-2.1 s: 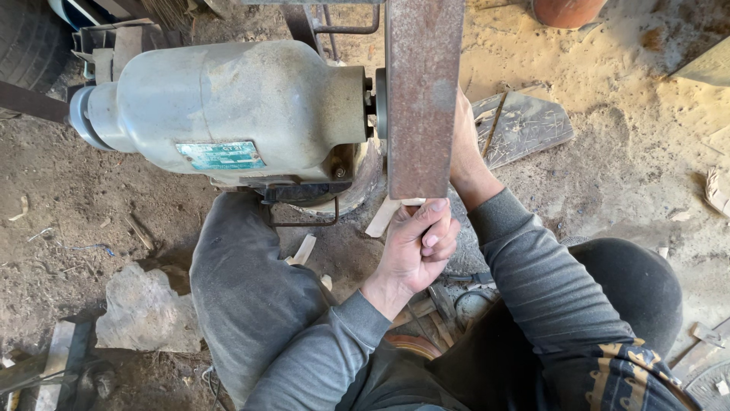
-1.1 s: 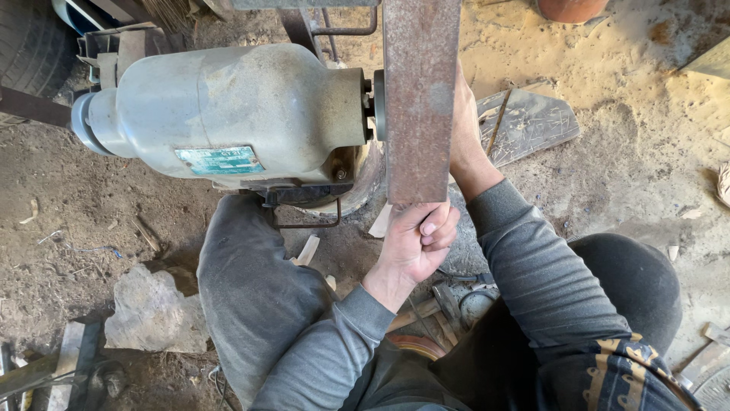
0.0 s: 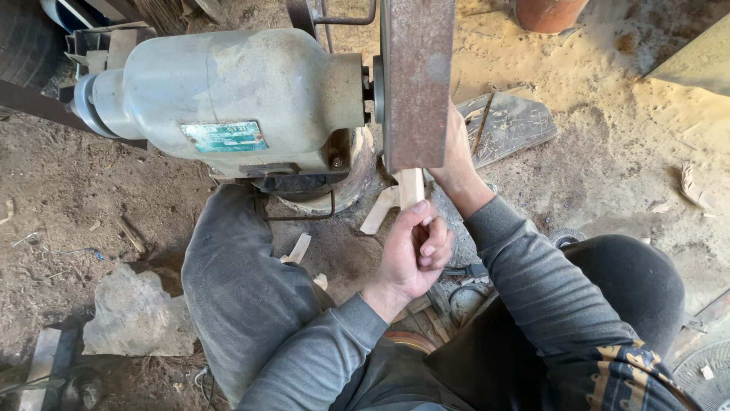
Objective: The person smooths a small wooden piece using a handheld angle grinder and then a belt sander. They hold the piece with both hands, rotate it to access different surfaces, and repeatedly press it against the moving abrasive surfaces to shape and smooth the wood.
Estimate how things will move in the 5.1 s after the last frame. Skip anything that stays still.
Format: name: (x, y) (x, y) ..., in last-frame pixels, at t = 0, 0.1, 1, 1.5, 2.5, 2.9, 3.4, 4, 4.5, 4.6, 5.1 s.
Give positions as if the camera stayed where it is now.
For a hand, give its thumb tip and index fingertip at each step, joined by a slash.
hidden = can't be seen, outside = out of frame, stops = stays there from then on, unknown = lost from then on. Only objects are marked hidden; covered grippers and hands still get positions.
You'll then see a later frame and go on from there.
pale curved wooden handle piece: (411, 186) (411, 189) (512, 244) (494, 241) (408, 194) (408, 194) (408, 194) hidden hidden hidden (409, 186)
left hand: (422, 204)/(424, 225) (422, 216)/(425, 235) (507, 321)/(484, 297) (502, 319)/(480, 312) (419, 226)/(424, 248) (427, 221)/(430, 236) (416, 206)/(432, 214) (411, 192)/(429, 203) (413, 188)/(422, 216) (412, 187)/(420, 213) (415, 200)/(428, 209)
right hand: (400, 120)/(412, 103) (402, 128)/(415, 95) (570, 203)/(525, 167) (530, 193)/(503, 163) (400, 137)/(409, 120) (398, 131)/(404, 112) (401, 120)/(405, 104) (391, 101)/(409, 70) (395, 98)/(427, 73) (395, 94)/(427, 73) (400, 101)/(425, 77)

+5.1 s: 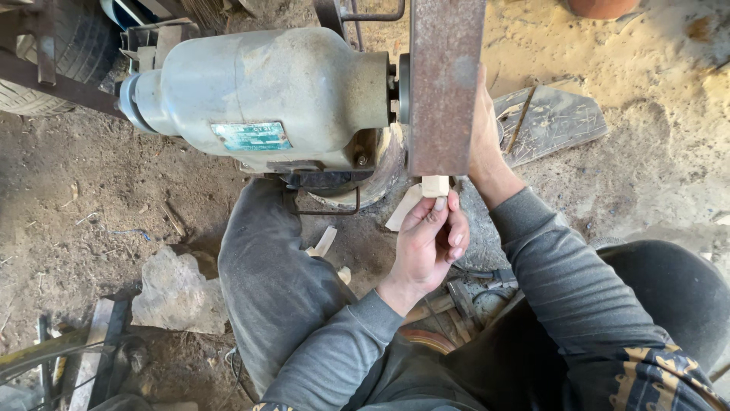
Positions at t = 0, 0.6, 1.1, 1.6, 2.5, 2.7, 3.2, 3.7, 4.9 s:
pale curved wooden handle piece: (435, 185) (440, 207) (524, 261) (486, 255) (455, 256) (471, 251) (490, 251) (491, 234) (448, 211)
left hand: (440, 199)/(453, 209) (449, 270)/(466, 279) (475, 337)/(485, 283) (433, 271)/(414, 209) (460, 281)/(453, 235) (479, 287)/(458, 241) (477, 309)/(466, 239) (489, 298)/(464, 245) (488, 261)/(470, 237)
right hand: (428, 98)/(454, 73) (454, 145)/(453, 121) (606, 236)/(573, 187) (558, 291)/(554, 223) (489, 271)/(473, 232) (494, 257)/(485, 221) (526, 228)/(498, 200) (528, 209)/(502, 183) (446, 159)/(442, 143)

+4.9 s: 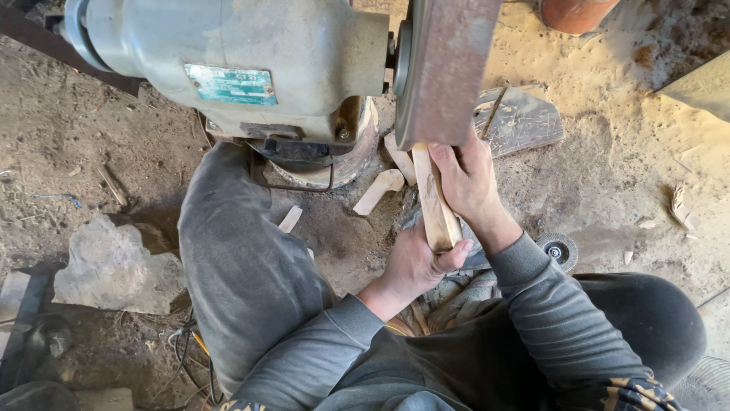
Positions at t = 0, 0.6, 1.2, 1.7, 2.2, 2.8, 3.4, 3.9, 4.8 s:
pale curved wooden handle piece: (435, 194) (429, 192) (425, 183) (426, 179) (422, 174) (425, 177) (433, 188) (439, 193) (430, 176)
left hand: (471, 246)/(453, 224) (459, 225)/(446, 220) (450, 200)/(444, 204) (455, 180)/(449, 192) (452, 168)/(448, 178) (453, 180)/(448, 203) (459, 217)/(459, 230) (476, 233)/(468, 244) (463, 172)/(457, 190)
right hand: (438, 139)/(434, 124) (440, 126)/(442, 102) (420, 117)/(438, 85) (429, 98)/(442, 76) (462, 76)/(452, 57) (420, 99)/(458, 57) (433, 123)/(451, 107) (443, 127)/(446, 126) (424, 97)/(456, 52)

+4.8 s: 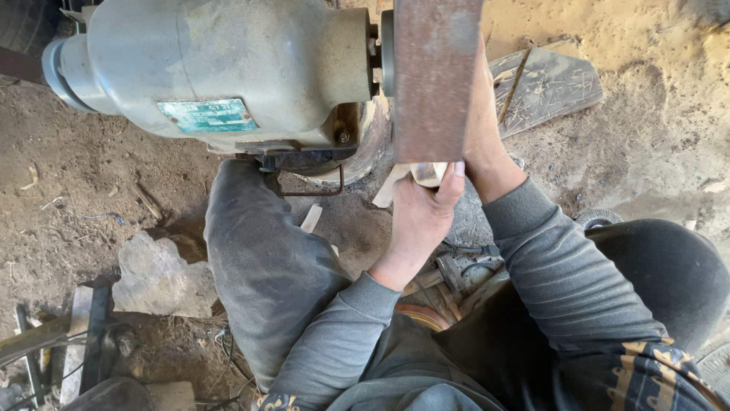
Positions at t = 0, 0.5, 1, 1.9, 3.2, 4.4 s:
pale curved wooden handle piece: (427, 172) (424, 175) (499, 271) (549, 332) (505, 194) (437, 172)
left hand: (461, 167)/(459, 184) (463, 215)/(460, 220) (477, 315)/(448, 273) (508, 388)/(466, 308) (478, 242)/(456, 203) (468, 178)/(445, 146)
right hand: (411, 84)/(443, 28) (428, 97)/(430, 92) (587, 246)/(534, 204) (680, 339)/(636, 257) (574, 147)/(578, 125) (492, 34)/(480, 34)

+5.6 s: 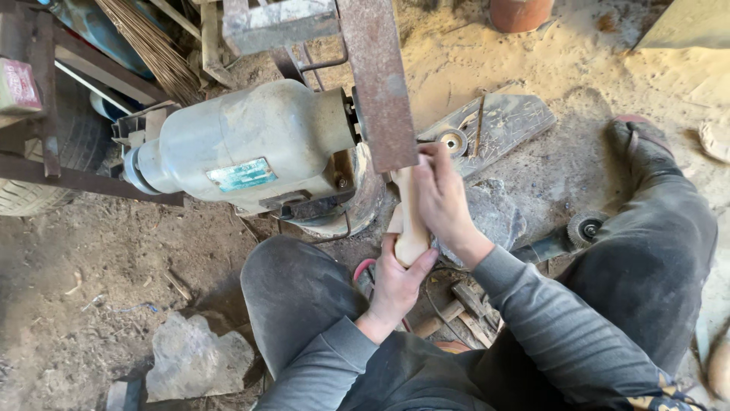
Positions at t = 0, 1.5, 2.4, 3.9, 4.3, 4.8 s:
pale curved wooden handle piece: (411, 211) (406, 191) (430, 192) (412, 195) stops
left hand: (435, 250)/(413, 230) (430, 186)/(430, 199) (444, 221)/(443, 222) (432, 185)/(429, 207) (429, 188)/(430, 208) (422, 202)/(428, 219)
right hand: (421, 159)/(420, 148) (418, 111)/(428, 99) (449, 133)/(440, 121) (415, 114)/(432, 80) (423, 115)/(430, 89) (414, 138)/(436, 97)

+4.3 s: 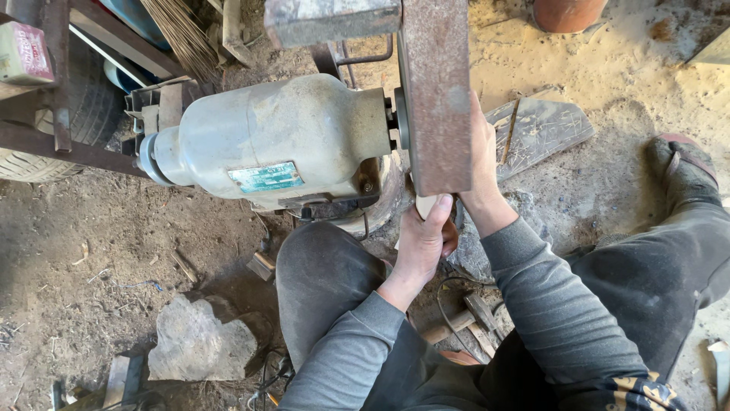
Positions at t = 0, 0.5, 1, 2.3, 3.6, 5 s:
pale curved wooden handle piece: (425, 205) (426, 207) (427, 221) (444, 200) (431, 208) (504, 225)
left hand: (445, 199)/(444, 218) (438, 214)/(442, 229) (438, 245)/(444, 247) (468, 201)/(467, 205) (449, 210)/(448, 224) (491, 279)/(465, 237)
right hand: (443, 118)/(452, 89) (431, 143)/(460, 100) (442, 164)/(449, 138) (475, 104)/(464, 96) (443, 127)/(456, 97) (549, 199)/(538, 166)

